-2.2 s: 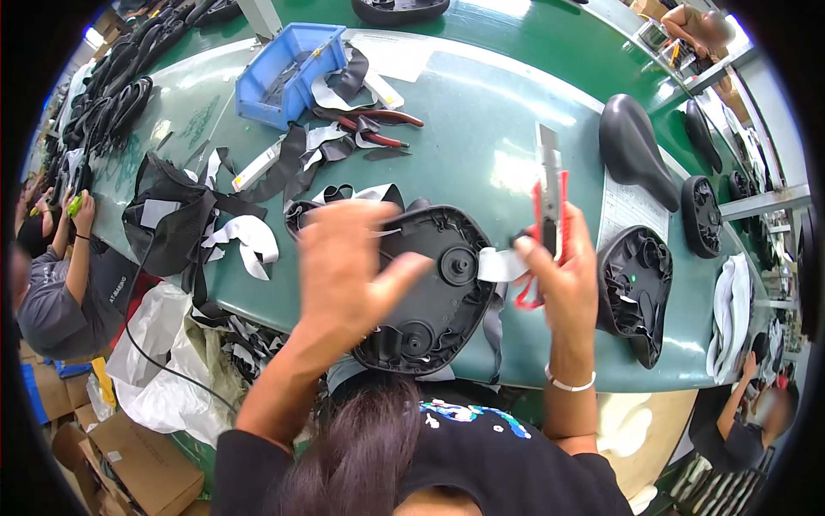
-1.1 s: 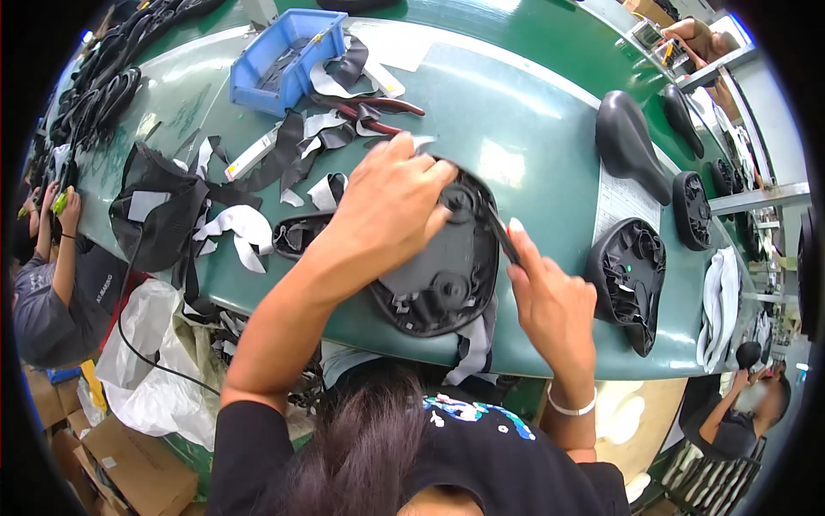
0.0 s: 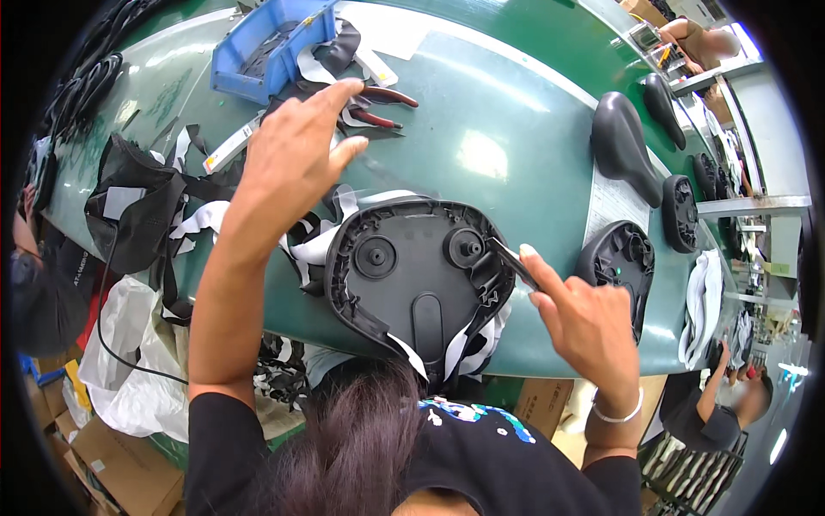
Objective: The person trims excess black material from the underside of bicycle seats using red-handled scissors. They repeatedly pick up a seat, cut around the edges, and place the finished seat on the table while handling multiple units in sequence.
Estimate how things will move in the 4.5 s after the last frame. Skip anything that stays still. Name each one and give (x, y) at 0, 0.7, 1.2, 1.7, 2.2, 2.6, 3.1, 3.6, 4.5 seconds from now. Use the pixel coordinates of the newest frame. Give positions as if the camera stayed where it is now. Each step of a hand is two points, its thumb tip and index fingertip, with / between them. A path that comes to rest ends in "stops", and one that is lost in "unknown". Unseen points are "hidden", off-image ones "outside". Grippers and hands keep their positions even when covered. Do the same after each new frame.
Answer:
red utility knife: (518, 267) (500, 247) (533, 235) (504, 319) (569, 260) (620, 70) (616, 71) (482, 268) (506, 327)
black bicycle seat: (423, 281) (417, 306) (415, 316) (417, 308) (403, 275) outside stops
black bicycle seat: (663, 108) (663, 108) (663, 108) (663, 108) (663, 108) (663, 108) (625, 14) (490, 145) (410, 260)
left hand: (386, 154)/(379, 112) (416, 235)/(417, 217) (465, 262)/(446, 249) (364, 153)/(366, 167) (378, 192)/(363, 206) (500, 154)/(492, 153) (495, 170)/(490, 171) (464, 85)/(476, 100) (386, 196)/(380, 200)
right hand: (541, 299)/(532, 254) (504, 289)/(522, 223) (520, 262)/(539, 202) (505, 357)/(511, 309) (552, 277)/(569, 243) (611, 58)/(621, 60) (620, 58)/(631, 71) (512, 268)/(498, 224) (498, 346)/(518, 300)

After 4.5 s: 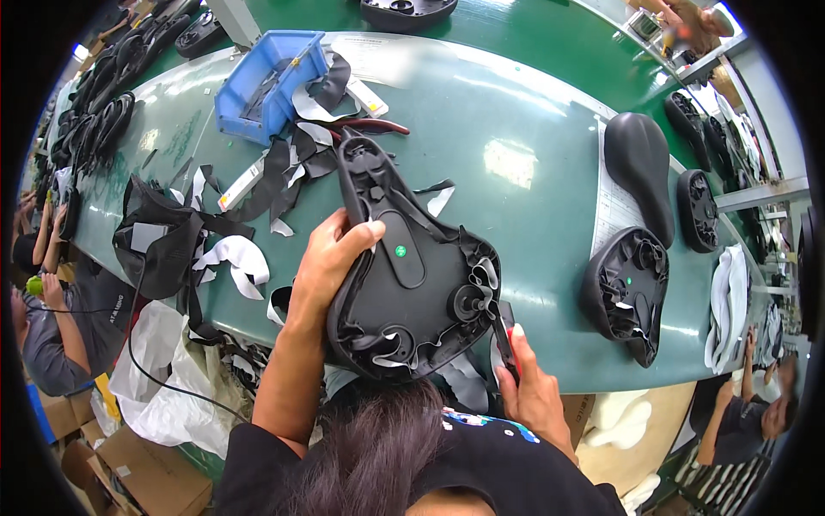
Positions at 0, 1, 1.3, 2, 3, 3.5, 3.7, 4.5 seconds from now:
red utility knife: (508, 343) (517, 266) (519, 301) (547, 287) (525, 287) (507, 255) (526, 305) (650, 268)
black bicycle seat: (410, 281) (425, 289) (429, 289) (429, 299) (428, 268) (414, 316) (415, 311) (459, 178)
left hand: (377, 224)/(376, 226) (489, 233)/(474, 238) (415, 147)/(444, 166) (424, 228)/(402, 239) (479, 210)/(466, 206) (337, 184)/(368, 220) (319, 180)/(325, 194) (406, 151)/(391, 170)
right hand: (501, 362)/(519, 316) (527, 303)/(526, 256) (521, 330)/(530, 282) (522, 317)/(554, 264) (532, 312)/(536, 271) (537, 286)/(510, 244) (545, 337)/(535, 292) (633, 283)/(650, 260)

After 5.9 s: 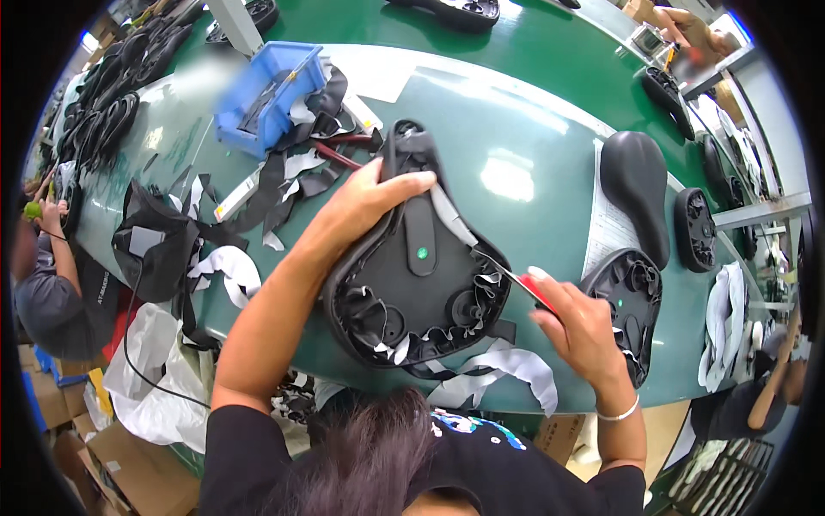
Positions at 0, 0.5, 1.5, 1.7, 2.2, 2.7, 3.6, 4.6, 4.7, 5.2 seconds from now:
red utility knife: (531, 289) (499, 366) (500, 315) (495, 324) (502, 289) (513, 330) (500, 378) (574, 38) (573, 40) (625, 117)
black bicycle seat: (415, 271) (400, 297) (403, 309) (408, 302) (421, 264) (419, 20) stops
black bicycle seat: (666, 97) (666, 97) (666, 97) (666, 97) (666, 97) (666, 97) (666, 97) (583, 30) (587, 31) (543, 50)
left hand: (432, 178)/(431, 179) (362, 213)/(363, 209) (449, 238)/(444, 252) (406, 222)/(421, 211) (397, 159)/(415, 183) (249, 213)/(280, 236) (251, 192)/(254, 187) (490, 210)/(484, 209) (493, 212)/(488, 212) (432, 118)/(470, 132)
right hand: (529, 314)/(533, 266) (493, 388)/(516, 348) (500, 344)/(509, 299) (495, 357)/(508, 314) (520, 319)/(515, 278) (529, 360)/(519, 316) (499, 395)/(525, 355) (561, 32)/(569, 32) (560, 33)/(572, 32) (603, 118)/(596, 107)

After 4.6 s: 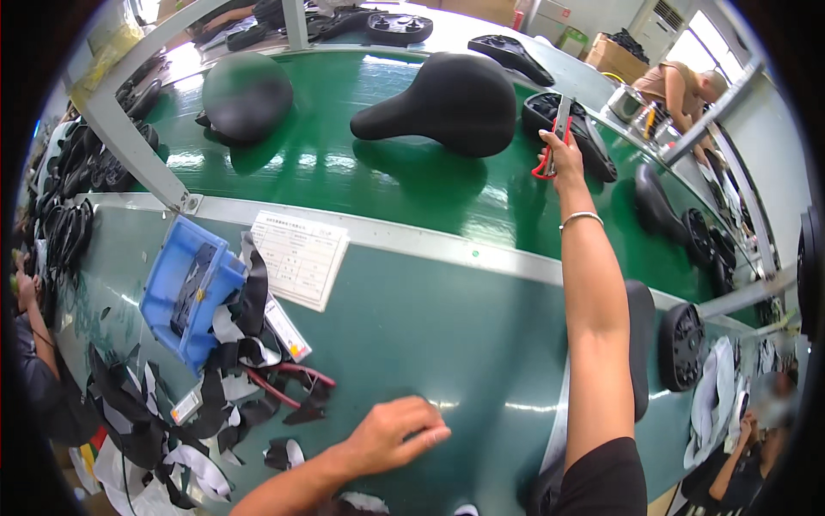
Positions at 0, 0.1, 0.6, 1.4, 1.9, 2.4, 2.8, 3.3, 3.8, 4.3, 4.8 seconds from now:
red utility knife: (556, 139) (554, 140) (616, 333) (454, 513) (462, 487) outside outside (453, 507) outside outside (483, 496)
black bicycle seat: (567, 132) (571, 131) (514, 293) (358, 512) (354, 511) outside outside outside outside outside outside
left hand: (443, 432)/(437, 427) (446, 434)/(441, 429) (369, 353)/(418, 358) (324, 463)/(330, 444) (283, 486)/(262, 455) (417, 509)/(406, 500) outside (299, 463)/(331, 428) outside (281, 451)/(309, 475) outside/(350, 514)
right hand: (540, 135)/(549, 131) (539, 133)/(552, 128) (585, 350)/(581, 312) outside/(458, 515) (450, 502)/(468, 475) outside/(485, 513) outside outside/(461, 506) outside outside outside/(484, 475)

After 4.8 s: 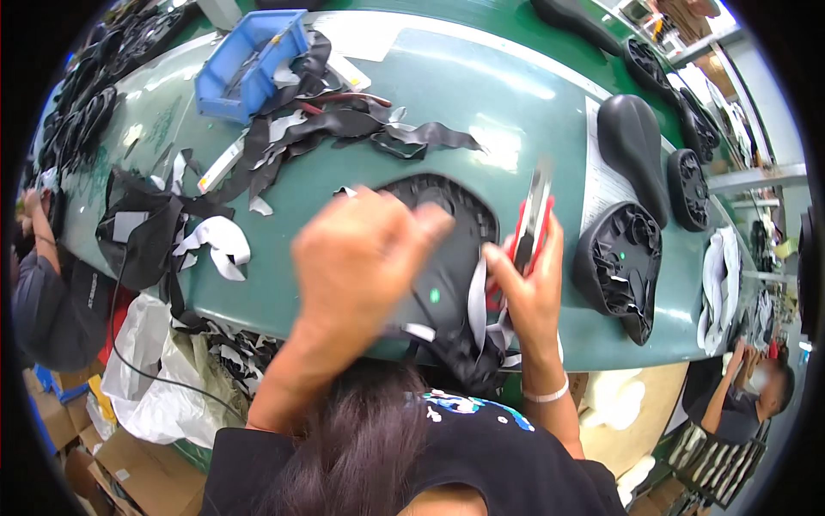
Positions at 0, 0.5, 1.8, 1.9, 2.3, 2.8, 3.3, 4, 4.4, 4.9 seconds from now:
red utility knife: (531, 226) (470, 258) (615, 53) (631, 60) (694, 205) (550, 210) (498, 236) (565, 171) (550, 241) (506, 290)
black bicycle seat: (432, 271) (395, 229) outside outside outside outside outside hidden hidden hidden
black bicycle seat: (572, 19) (572, 19) outside outside (540, 59) (456, 197) (394, 219) (397, 279) (414, 285) (422, 277)
black bicycle seat: (646, 67) (646, 67) (605, 32) (609, 35) (658, 137) (672, 173) stops
left hand: (432, 220)/(395, 223) (449, 255)/(432, 270) outside outside (460, 115)/(509, 95) (394, 150)/(381, 153) (387, 153)/(379, 157) (326, 272)/(261, 237) (466, 271)/(428, 263) (429, 240)/(429, 263)
right hand: (487, 254)/(527, 209) (491, 299)/(488, 246) (606, 44)/(614, 49) (619, 49)/(626, 52) (684, 202)/(686, 195) (544, 224)/(551, 204) (515, 277)/(508, 226) (526, 194)/(536, 156) (529, 273)/(551, 209) (503, 332)/(521, 279)

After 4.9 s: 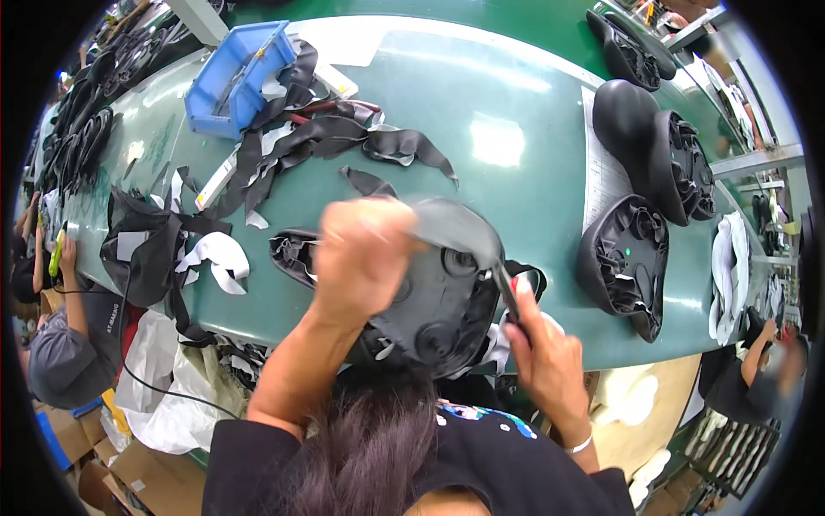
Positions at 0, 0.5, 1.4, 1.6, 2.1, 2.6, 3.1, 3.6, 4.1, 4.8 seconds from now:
red utility knife: (509, 295) (506, 254) (500, 314) (500, 264) (522, 281) (504, 268) (497, 258) (471, 240) (480, 204) (517, 296)
black bicycle seat: (419, 286) (407, 305) (407, 292) (404, 273) (425, 312) (410, 313) (416, 306) (419, 317) (412, 316) (425, 309)
left hand: (420, 250)/(422, 273) (425, 187)/(448, 240) (413, 172)/(390, 193) (335, 153)/(374, 161) (105, 176)/(135, 236) (328, 111)/(345, 128) (400, 238)/(395, 221) (399, 250)/(393, 234) (467, 259)/(447, 238) (281, 149)/(291, 152)
right hand: (508, 337)/(524, 284) (528, 294)/(515, 244) (506, 347)/(509, 296) (523, 299)/(509, 253) (552, 316)/(533, 268) (534, 304)/(514, 253) (537, 303)/(511, 254) (487, 273)/(484, 211) (474, 243)/(480, 188) (533, 341)/(528, 290)

